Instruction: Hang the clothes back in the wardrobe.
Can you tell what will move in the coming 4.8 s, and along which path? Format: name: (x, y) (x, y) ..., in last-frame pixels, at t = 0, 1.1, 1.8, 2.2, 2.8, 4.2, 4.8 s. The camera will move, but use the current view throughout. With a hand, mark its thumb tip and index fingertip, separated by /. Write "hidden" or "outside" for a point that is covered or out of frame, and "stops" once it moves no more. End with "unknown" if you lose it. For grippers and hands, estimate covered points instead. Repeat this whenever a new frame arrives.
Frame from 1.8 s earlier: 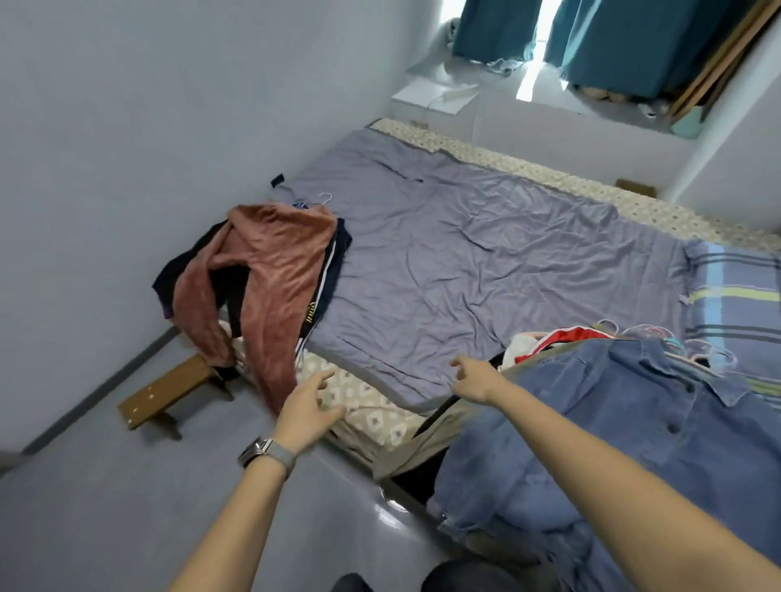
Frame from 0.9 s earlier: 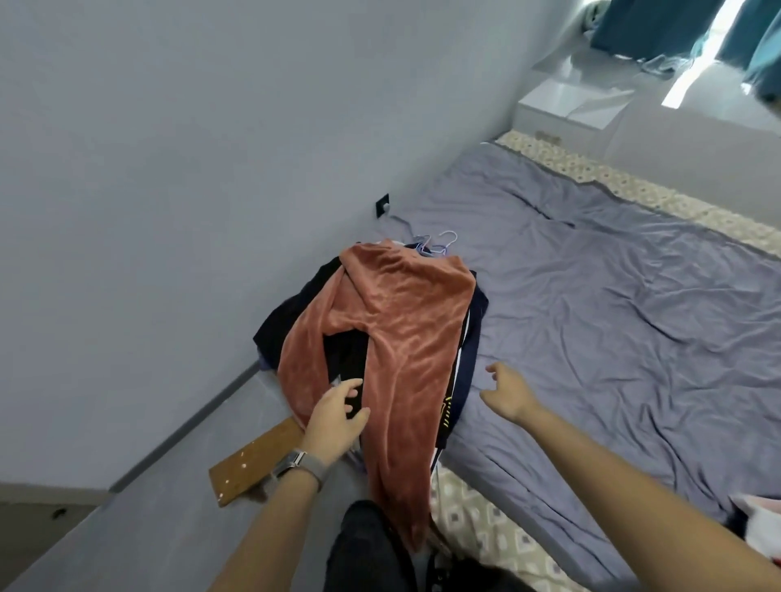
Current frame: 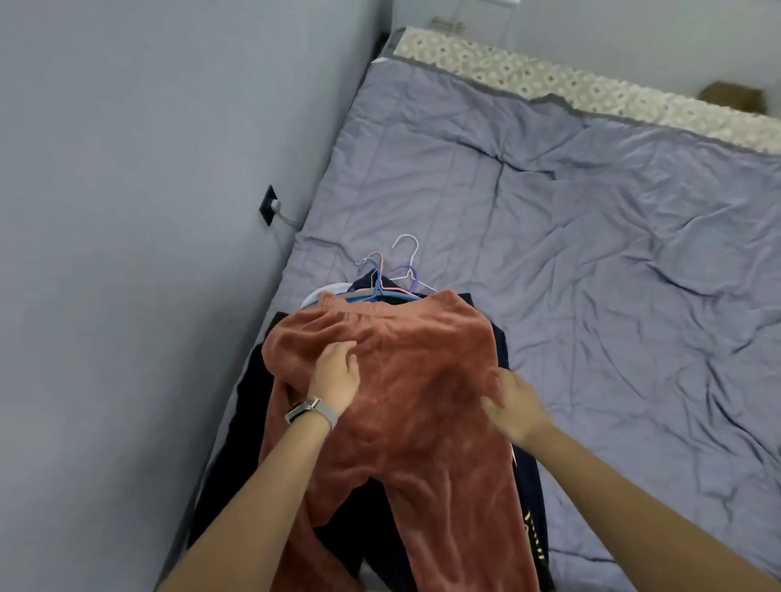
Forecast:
rust velvet pants on blue hanger: (403, 409) (413, 442) (497, 582) outside outside hidden hidden
left hand: (349, 359)/(353, 349) (373, 379)/(357, 388) (439, 482)/(415, 435) outside unknown
right hand: (483, 397)/(490, 370) (493, 393)/(516, 357) (595, 500)/(618, 516) outside outside unknown

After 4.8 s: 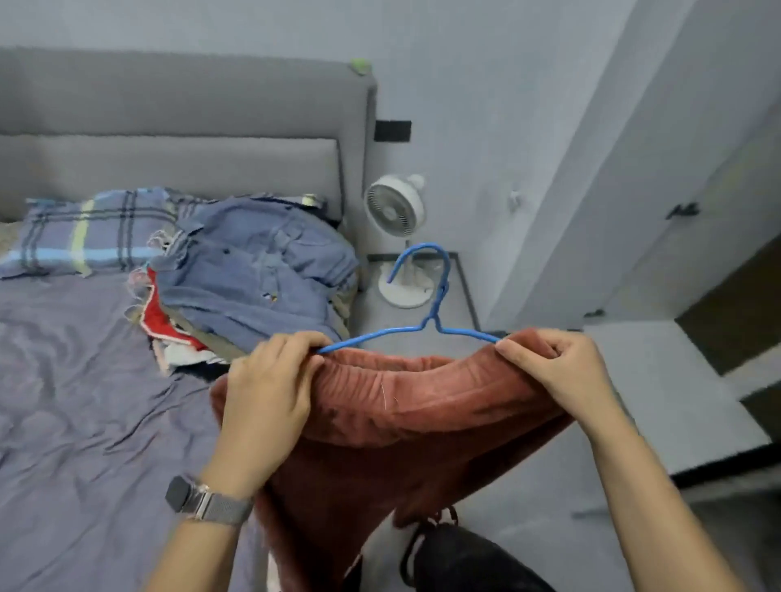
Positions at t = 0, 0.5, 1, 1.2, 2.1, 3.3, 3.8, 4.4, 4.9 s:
rust velvet pants on blue hanger: (397, 439) (623, 293) (690, 235) (755, 209) outside outside hidden hidden hidden
left hand: (315, 360)/(327, 346) (570, 209)/(581, 205) (666, 185)/(682, 179) (701, 180)/(707, 187) outside outside (585, 457)/(580, 495) outside outside
right hand: (497, 342)/(502, 348) (740, 264)/(742, 267) outside outside outside (721, 377)/(734, 409) (436, 429)/(416, 451) outside outside

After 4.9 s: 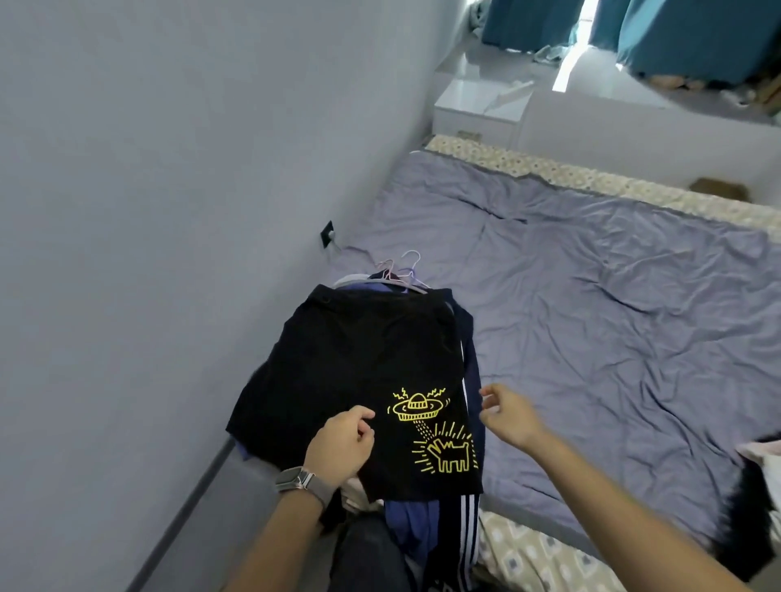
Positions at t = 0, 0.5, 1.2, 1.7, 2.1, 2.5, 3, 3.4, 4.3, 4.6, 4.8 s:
black shorts with yellow print on gray hanger: (372, 378) (372, 378) (373, 378) (364, 374) (367, 390) (362, 387) (362, 373) (386, 383) outside outside outside
blue pants on pink hanger: (411, 525) (411, 525) (411, 525) (411, 525) (411, 525) (419, 347) (414, 349) (390, 347) outside outside outside
left hand: (369, 428)/(376, 414) (350, 321)/(353, 316) (350, 291)/(343, 293) (342, 281)/(346, 289) (373, 287)/(371, 274) (378, 288)/(367, 289) (357, 290)/(344, 285) (355, 301)/(332, 297) outside unknown
right hand: (482, 415)/(481, 396) (427, 346)/(439, 331) (415, 356)/(424, 341) (420, 328)/(437, 298) (419, 323)/(416, 327) (410, 332)/(410, 342) (434, 316)/(439, 324) (484, 314)/(493, 300) outside unknown

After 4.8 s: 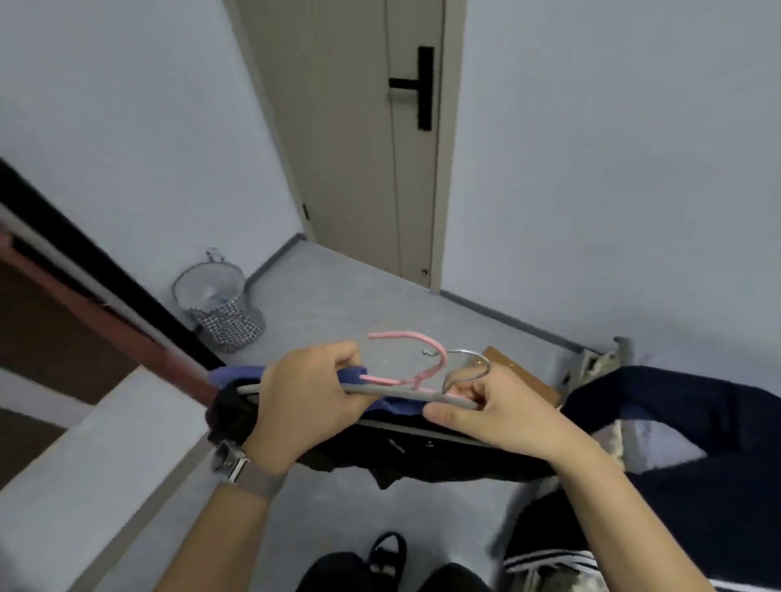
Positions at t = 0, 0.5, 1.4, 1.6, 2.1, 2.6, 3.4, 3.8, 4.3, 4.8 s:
black shorts with yellow print on gray hanger: (390, 446) outside outside outside outside outside outside outside outside outside
blue pants on pink hanger: (384, 403) (32, 545) outside outside outside (2, 296) (67, 290) stops
left hand: (376, 381)/(339, 385) (93, 556)/(104, 544) outside outside outside outside outside outside outside outside
right hand: (420, 412)/(467, 420) (96, 523)/(90, 560) outside outside outside outside outside outside outside outside

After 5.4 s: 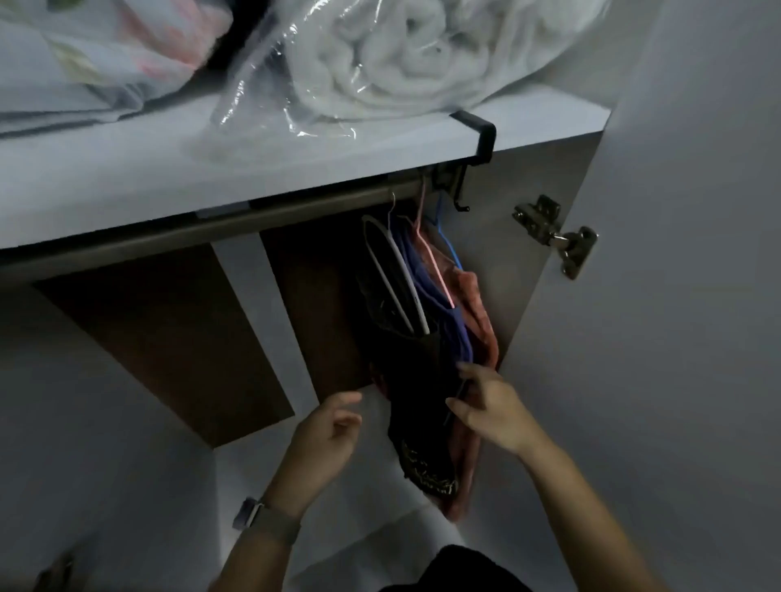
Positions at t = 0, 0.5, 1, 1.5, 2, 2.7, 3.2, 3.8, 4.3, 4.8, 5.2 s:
left hand: (355, 420)/(364, 393) (468, 522)/(492, 486) outside unknown
right hand: (449, 402)/(457, 360) outside unknown

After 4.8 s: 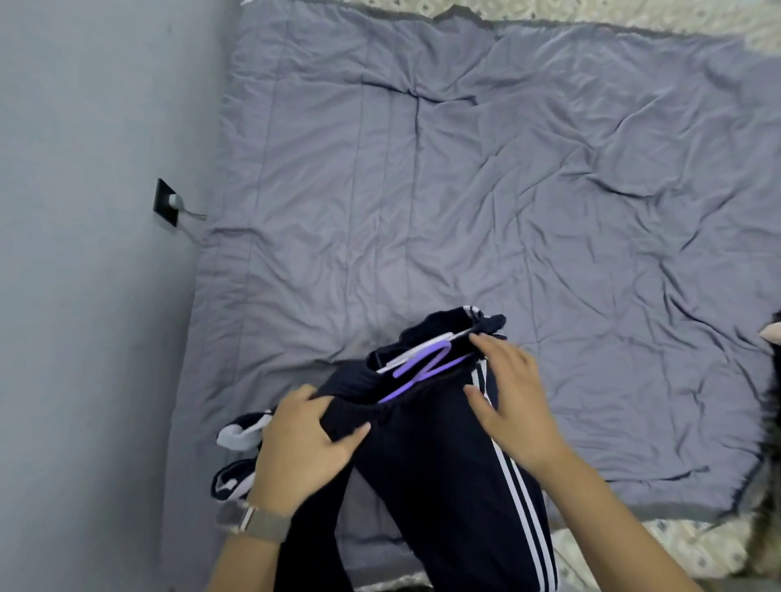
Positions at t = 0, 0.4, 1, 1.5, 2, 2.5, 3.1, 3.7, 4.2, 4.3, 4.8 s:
navy white-striped track pants on purple hanger: (409, 464) (468, 566) outside outside hidden hidden hidden hidden hidden hidden hidden
navy pants on white hanger: (427, 336) (497, 493) hidden hidden hidden hidden hidden hidden hidden hidden hidden
left hand: (368, 431)/(356, 432) outside unknown
right hand: (468, 387)/(470, 338) (549, 558)/(587, 561) unknown

